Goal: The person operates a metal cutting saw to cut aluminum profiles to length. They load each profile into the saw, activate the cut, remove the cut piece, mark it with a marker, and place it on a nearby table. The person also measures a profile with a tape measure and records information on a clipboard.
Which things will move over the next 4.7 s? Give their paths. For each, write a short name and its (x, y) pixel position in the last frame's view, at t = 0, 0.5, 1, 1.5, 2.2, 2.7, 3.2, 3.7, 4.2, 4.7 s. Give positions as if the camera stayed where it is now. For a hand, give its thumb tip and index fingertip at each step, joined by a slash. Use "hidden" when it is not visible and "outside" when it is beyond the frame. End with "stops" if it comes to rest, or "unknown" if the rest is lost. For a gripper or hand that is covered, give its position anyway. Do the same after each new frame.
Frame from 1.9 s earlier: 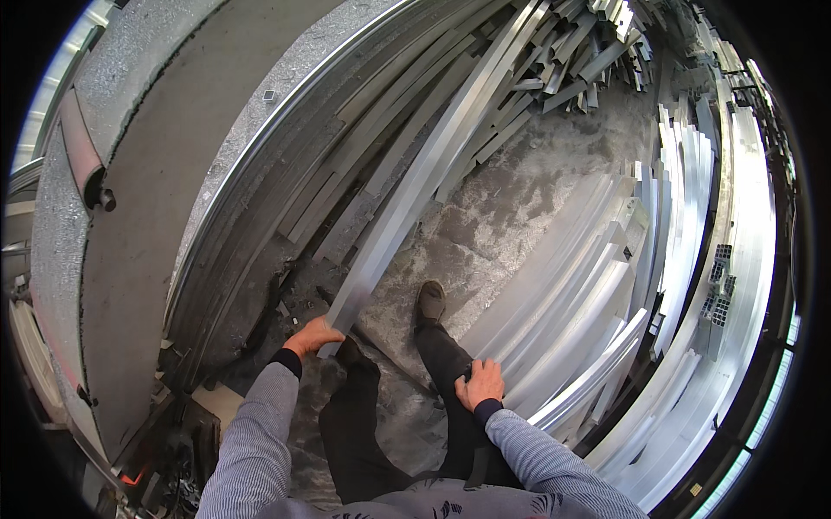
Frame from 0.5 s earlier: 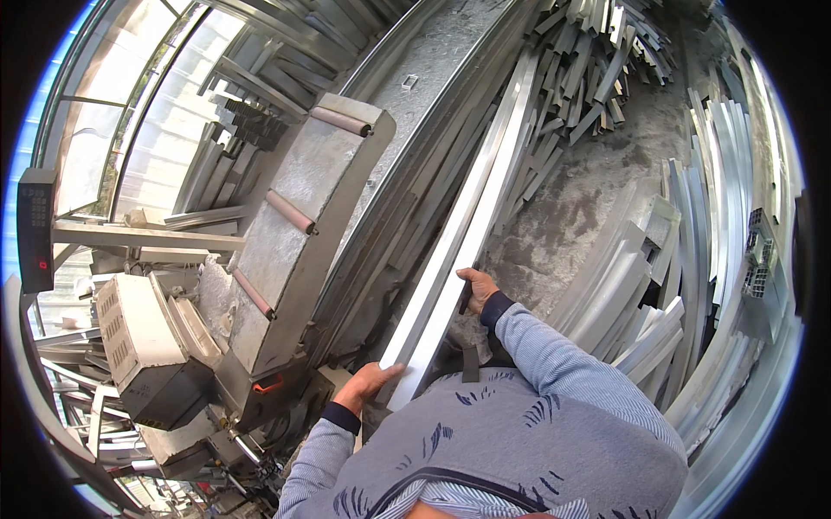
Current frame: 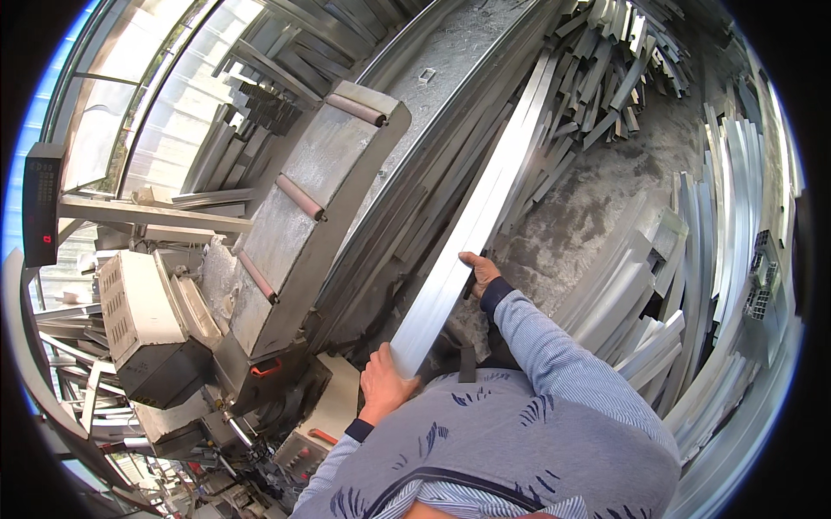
long aluminum profile: (480, 218) (449, 277) (342, 410) (268, 429) (212, 399) (210, 364) (213, 379) (211, 386) stops
black marker: (473, 279) (480, 277) (418, 330) (312, 371) (242, 375) (296, 438) (367, 475) hidden hidden hidden
left hand: (417, 379)/(386, 346) (364, 435)/(337, 408) (316, 490)/(285, 481) (277, 483)/(246, 481) (219, 453)/(197, 444) (211, 422)/(195, 412) (220, 410)/(203, 401) (213, 401)/(204, 393) stops
right hand: (462, 251)/(459, 252) (472, 249)/(468, 246) (395, 306)/(396, 298) (278, 355)/(284, 348) (219, 360)/(224, 359) (278, 424)/(281, 411) (354, 465)/(362, 455) (351, 483)/(360, 475) (347, 483)/(356, 476) (360, 477)/(369, 469)

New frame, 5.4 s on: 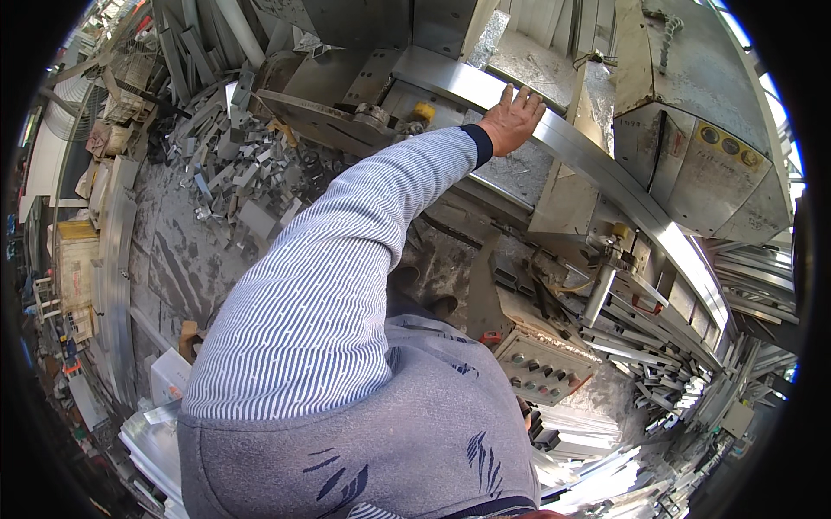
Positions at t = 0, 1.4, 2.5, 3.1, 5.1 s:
long aluminum profile: (600, 169) (595, 166) (636, 199) (632, 196) (618, 186)
left hand: (524, 124)/(542, 103) (540, 125)/(551, 109) (522, 128)/(545, 107) (526, 127)/(547, 106) (513, 116)/(515, 108)
right hand: (507, 404)/(514, 399) (521, 389)/(527, 384) (506, 385)/(514, 390) (511, 379)/(513, 389) (516, 377)/(510, 377)

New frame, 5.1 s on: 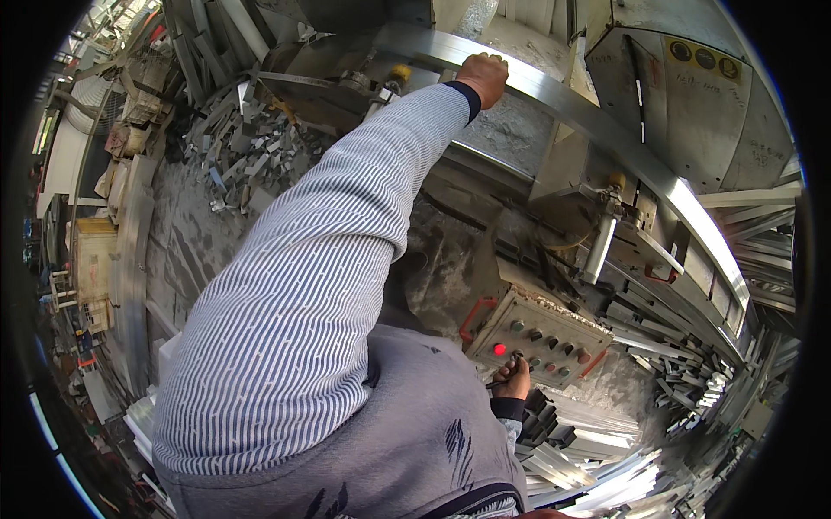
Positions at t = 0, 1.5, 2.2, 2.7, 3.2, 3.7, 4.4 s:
long aluminum profile: (608, 132) (631, 166) stops
black marker: (504, 376) (529, 400) (545, 355) (538, 354) (541, 356) (543, 365) (546, 368)
left hand: (494, 78)/(496, 71) (443, 208)/(446, 191) (364, 290)/(364, 276) (368, 277)/(369, 260) (391, 293)/(391, 279) (376, 290)/(373, 277) (384, 294)/(382, 281)
right hand: (522, 356)/(516, 357) (533, 388)/(532, 383) (542, 364)/(562, 354) (539, 364)/(560, 351) (538, 367)/(561, 354) stops

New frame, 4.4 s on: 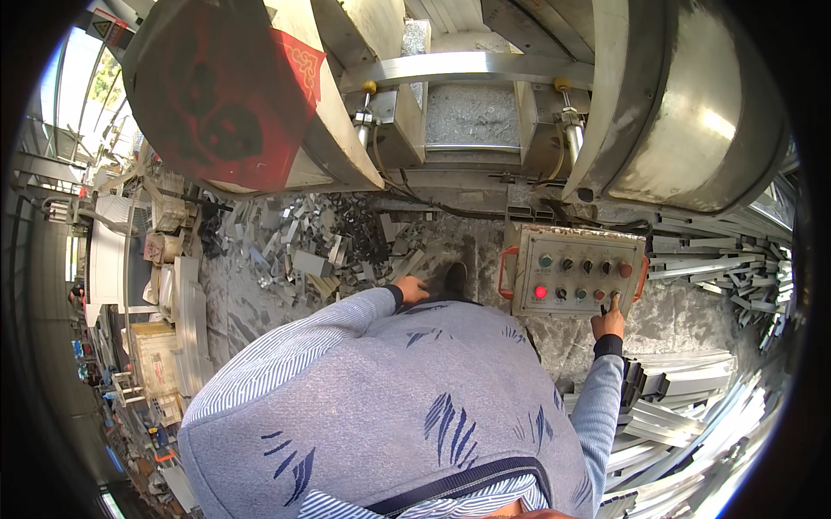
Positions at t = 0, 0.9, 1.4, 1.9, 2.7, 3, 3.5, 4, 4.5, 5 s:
right hand: (599, 317)/(619, 292) (597, 316)/(620, 292) (598, 316)/(619, 292) (598, 317)/(620, 293) (598, 316)/(621, 292) (597, 316)/(620, 293) (598, 317)/(621, 293) (597, 317)/(621, 293) (598, 319)/(621, 293) (578, 312)/(581, 313)

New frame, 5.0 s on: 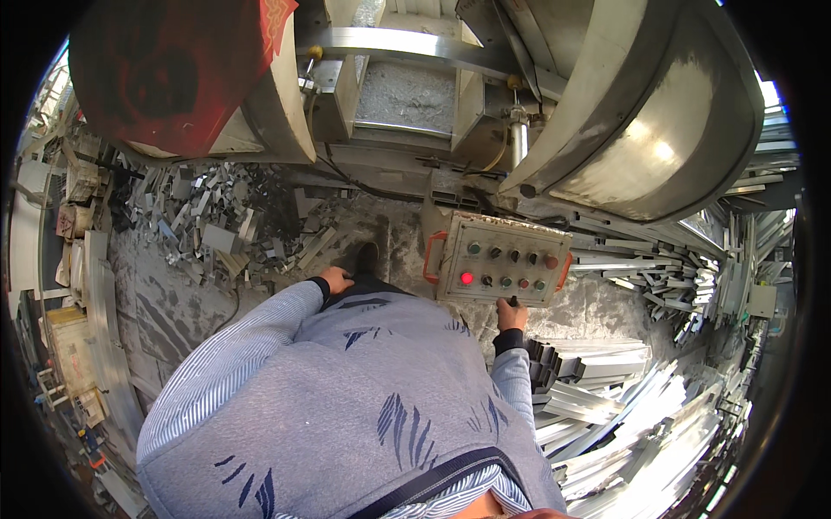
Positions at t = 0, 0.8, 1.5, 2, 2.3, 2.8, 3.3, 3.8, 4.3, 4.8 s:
short aluminum profile piece: hidden hidden hidden hidden hidden (424, 46) (446, 54) (388, 26) (505, 174) (510, 386)
black marker: (513, 304) (479, 305) (476, 298) (470, 310) (467, 348) (426, 367) (390, 381) (405, 367) (470, 357) (449, 355)
left hand: (354, 284)/(349, 278) (347, 289)/(342, 282) (346, 295)/(341, 288) (342, 304)/(338, 298) (358, 276)/(356, 269) (409, 90)/(413, 69) (398, 63)/(412, 31) (359, 42)/(374, 4) (442, 183)/(441, 172) (485, 363)/(458, 348)
right hand: (499, 298)/(502, 300) (487, 274)/(487, 284) (487, 271)/(483, 279) (480, 285)/(477, 290) (477, 327)/(476, 331) (436, 387)/(433, 388) (388, 375)/(385, 377) (401, 364)/(404, 361) (463, 359)/(472, 346) (445, 366)/(449, 353)

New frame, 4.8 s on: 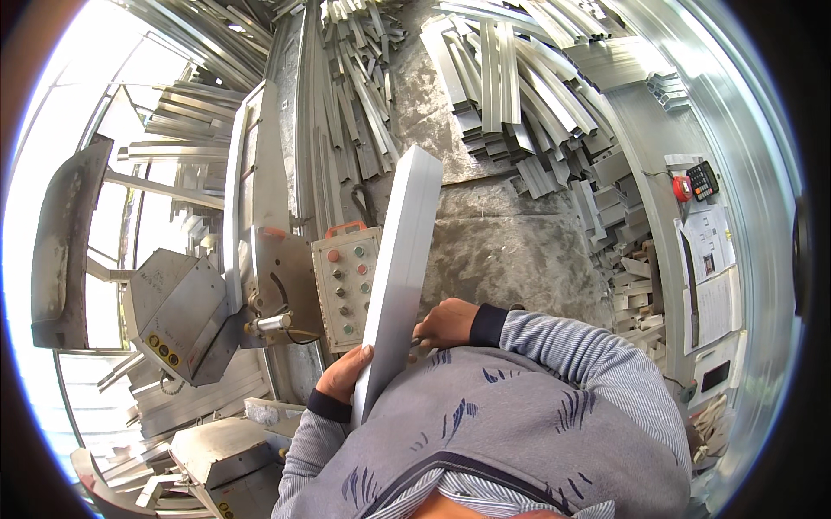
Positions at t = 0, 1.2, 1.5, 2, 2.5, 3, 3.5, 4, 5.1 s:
short aluminum profile piece: (393, 298) (378, 304) (389, 311) (405, 333) (341, 297) (230, 313) (327, 330) (418, 375) (441, 389)
black marker: (418, 340) (411, 358) (427, 358) (484, 335) (534, 312) (551, 366) (573, 404) (540, 424) (534, 386)
left hand: (367, 346)/(392, 348) (338, 352)/(383, 352) (347, 369)/(394, 363) (354, 376)/(403, 356) (317, 383)/(365, 340) (216, 339)/(256, 272) (392, 342)/(380, 306) (489, 378)/(494, 366) (497, 346)/(505, 328)
right hand: (427, 342)/(422, 336) (408, 364)/(403, 355) (413, 371)/(408, 366) (428, 371)/(423, 365) (531, 322)/(528, 298) (535, 378)/(549, 341) (563, 397)/(568, 374) (533, 427)/(531, 403) (525, 383)/(516, 372)

